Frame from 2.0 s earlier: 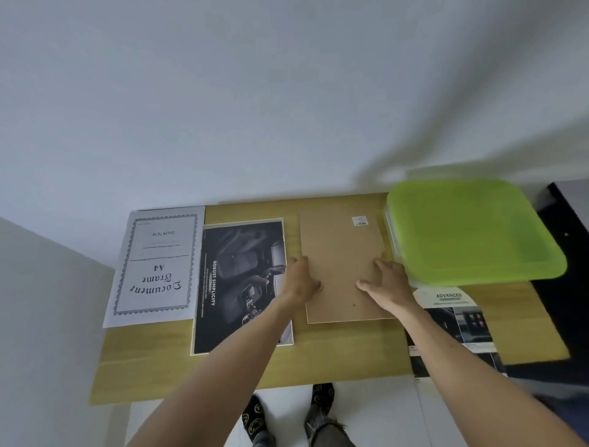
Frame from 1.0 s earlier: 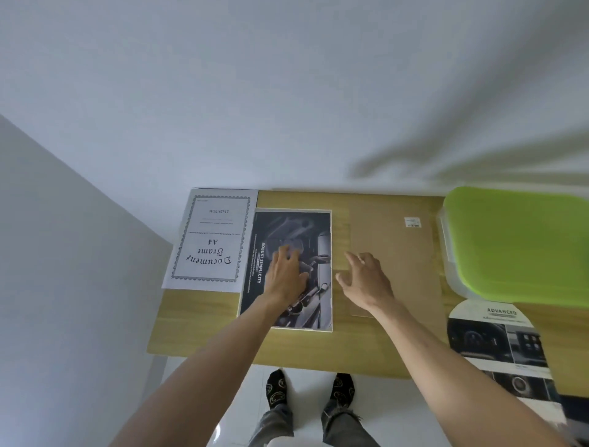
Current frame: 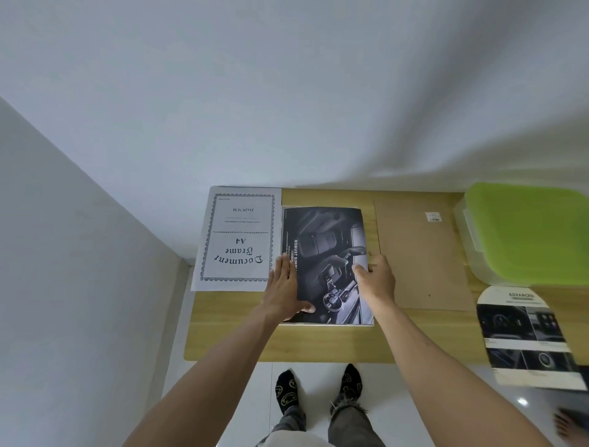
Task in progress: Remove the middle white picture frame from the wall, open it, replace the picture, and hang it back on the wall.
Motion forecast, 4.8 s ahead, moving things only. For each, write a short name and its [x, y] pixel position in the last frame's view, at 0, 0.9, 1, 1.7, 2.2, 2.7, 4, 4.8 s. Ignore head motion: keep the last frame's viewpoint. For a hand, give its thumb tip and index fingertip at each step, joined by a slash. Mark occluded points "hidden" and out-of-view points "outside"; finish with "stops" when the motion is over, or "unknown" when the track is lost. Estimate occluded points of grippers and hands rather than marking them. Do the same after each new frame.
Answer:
dark car interior print: [327, 265] [396, 253] [412, 265] [502, 340] [558, 340] [553, 336] [526, 323] [526, 323]
left hand: [316, 308]/[288, 256] [349, 308]/[328, 270] [359, 317]/[337, 276] [430, 352]/[437, 307] [495, 343]/[488, 306] [525, 361]/[510, 325] [320, 275]/[308, 259] [245, 285]/[234, 263]
right hand: [356, 264]/[367, 253] [415, 289]/[414, 266] [440, 288]/[433, 269] [569, 349]/[553, 334] outside [575, 340]/[569, 315] [363, 274]/[360, 253] [262, 290]/[259, 267]

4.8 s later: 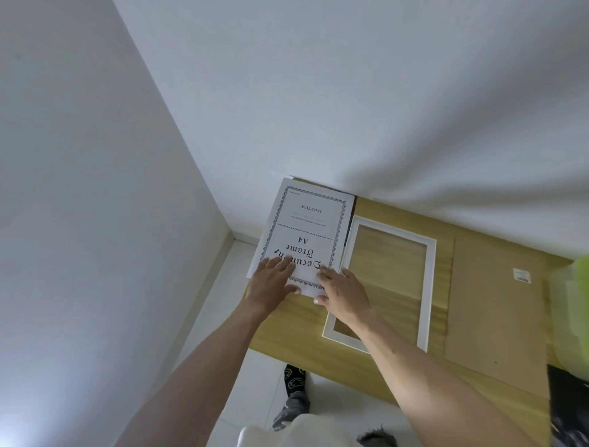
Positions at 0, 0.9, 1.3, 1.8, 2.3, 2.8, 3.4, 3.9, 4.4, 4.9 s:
"Document Frame A4" paper sheet: [305, 235] [320, 228] [389, 221] [435, 275] [403, 293] [386, 294] [386, 290] stops
left hand: [300, 286]/[294, 260] [292, 235]/[293, 225] [334, 195]/[322, 175] [397, 258]/[390, 244] [357, 274]/[370, 248] [343, 274]/[349, 253] [351, 274]/[352, 252] [351, 276]/[349, 251] [357, 277]/[352, 246] [359, 280]/[355, 250]
right hand: [315, 296]/[317, 271] [345, 243]/[338, 232] [476, 205]/[471, 219] [509, 303]/[515, 277] [456, 303]/[461, 286] [430, 308]/[436, 290] [428, 298]/[425, 282] [419, 298]/[431, 280] [423, 264]/[436, 244] [416, 280]/[430, 258]

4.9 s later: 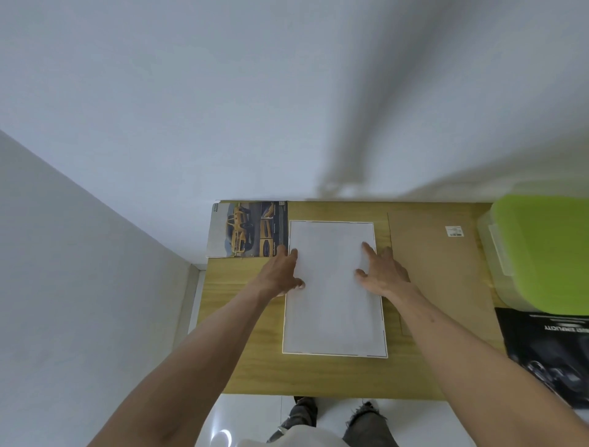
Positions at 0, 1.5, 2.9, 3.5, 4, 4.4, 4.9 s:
large brown backing board: [442, 270] [429, 271] [335, 288] stops
left hand: [304, 285]/[294, 256] [396, 289]/[398, 271] [293, 327]/[287, 287] [295, 326]/[290, 306] [293, 299]/[307, 248] [297, 302]/[308, 244] [305, 322]/[293, 263]
right hand: [358, 268]/[367, 242] [466, 291]/[477, 274] [368, 325]/[375, 295] [370, 324]/[382, 296] [369, 324]/[355, 251] [367, 319]/[354, 245] [367, 322]/[369, 268]

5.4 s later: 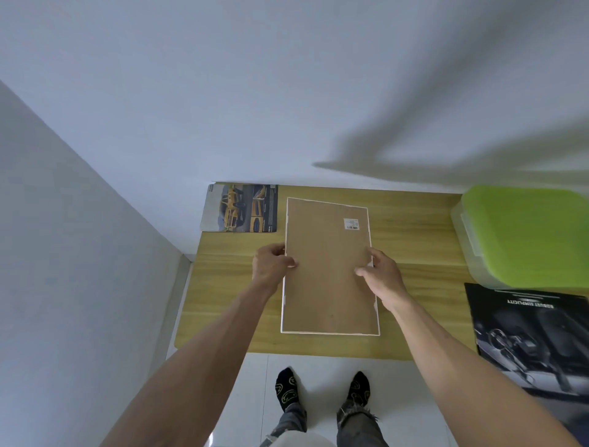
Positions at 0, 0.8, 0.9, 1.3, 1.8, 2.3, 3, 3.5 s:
large brown backing board: [329, 265] [469, 208] hidden hidden hidden hidden hidden hidden
large white picture frame: [329, 265] [481, 185] [510, 184] [527, 164] outside outside outside outside
"Document Frame A4" paper sheet: hidden hidden hidden [550, 168] outside outside outside outside
left hand: [296, 266]/[288, 250] [437, 237]/[455, 222] [474, 241]/[490, 215] [498, 102]/[459, 56] outside outside outside outside
right hand: [358, 272]/[359, 254] [480, 167]/[493, 155] [513, 173]/[523, 157] outside outside outside outside outside

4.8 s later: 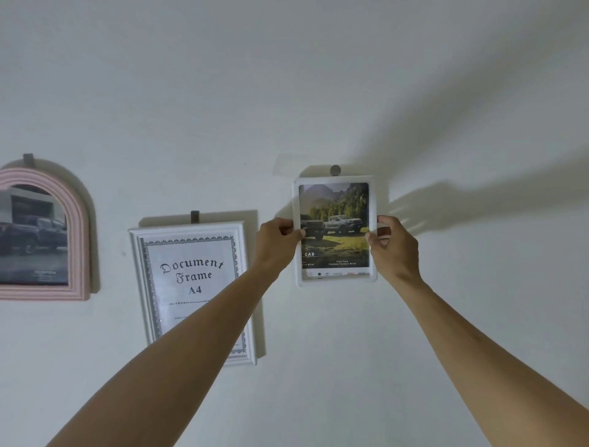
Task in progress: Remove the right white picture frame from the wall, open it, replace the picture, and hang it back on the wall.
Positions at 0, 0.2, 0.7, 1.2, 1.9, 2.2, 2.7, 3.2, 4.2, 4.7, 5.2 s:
small white rounded picture frame: [335, 230] [334, 222] [250, 298] [161, 444] outside outside outside outside outside stops
truck picture with specification table on its back: [335, 230] [334, 222] [256, 295] [171, 438] outside hidden hidden hidden hidden hidden hidden
left hand: [303, 230]/[299, 229] [302, 224]/[295, 221] [225, 293]/[222, 290] outside/[139, 429] outside outside outside outside outside outside outside
right hand: [369, 233]/[373, 221] [369, 225]/[376, 212] [302, 298]/[311, 282] [219, 434]/[230, 417] outside outside outside outside outside outside outside

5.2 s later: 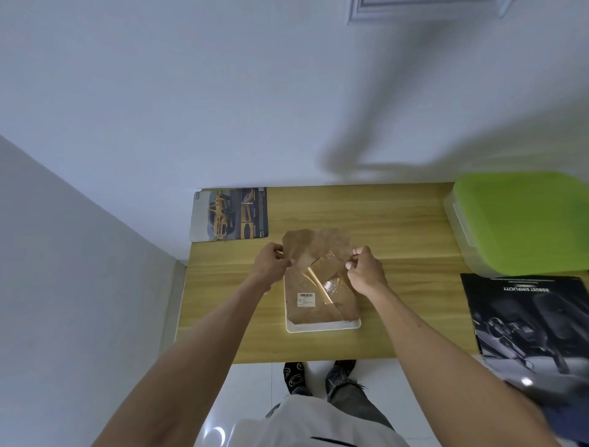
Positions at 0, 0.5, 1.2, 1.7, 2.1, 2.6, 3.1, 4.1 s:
truck picture with specification table on its back: hidden [319, 289] [319, 289] [319, 289] [319, 289] [319, 284] [323, 274] [482, 327]
small brown backing board with stand: [319, 276] [340, 259] [413, 241] [419, 245] stops
left hand: [295, 262]/[287, 253] [314, 252]/[312, 237] [404, 273]/[395, 242] [404, 279]/[394, 251] [337, 265]/[332, 246] [286, 298]/[288, 294] [292, 285]/[285, 275] [449, 326]/[451, 323]
right hand: [353, 264]/[353, 255] [365, 256]/[369, 240] [430, 255]/[434, 253] [434, 260]/[440, 250] [386, 272]/[387, 262] [346, 293]/[350, 284] [352, 277]/[354, 280] [502, 322]/[502, 322]

